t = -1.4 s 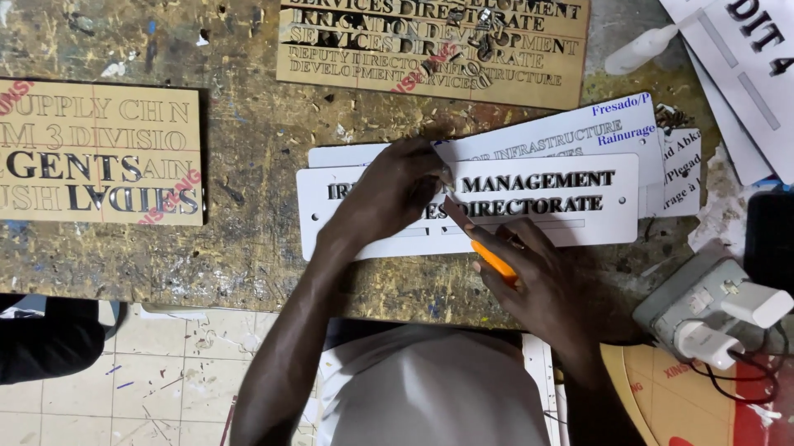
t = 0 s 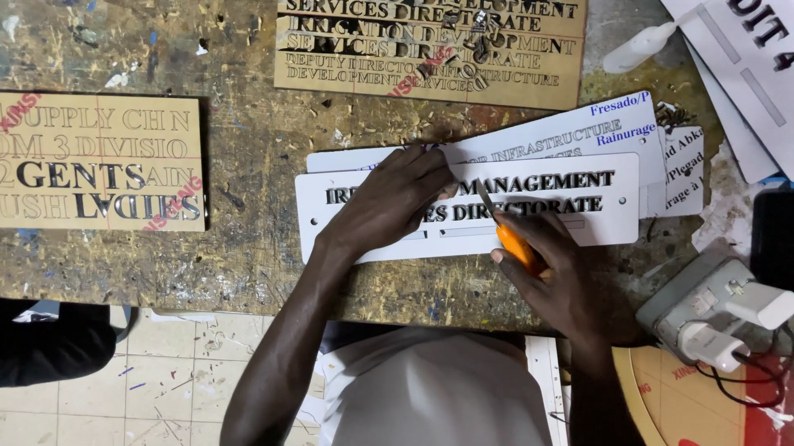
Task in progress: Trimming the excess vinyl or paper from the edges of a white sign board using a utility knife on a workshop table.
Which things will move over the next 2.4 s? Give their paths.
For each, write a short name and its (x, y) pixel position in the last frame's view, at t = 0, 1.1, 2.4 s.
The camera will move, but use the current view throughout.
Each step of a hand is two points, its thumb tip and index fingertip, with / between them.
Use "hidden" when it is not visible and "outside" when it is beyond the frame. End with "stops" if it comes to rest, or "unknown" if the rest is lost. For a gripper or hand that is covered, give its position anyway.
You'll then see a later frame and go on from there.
right hand: (494, 256)/(495, 213) (496, 252)/(500, 210) (504, 249)/(515, 199)

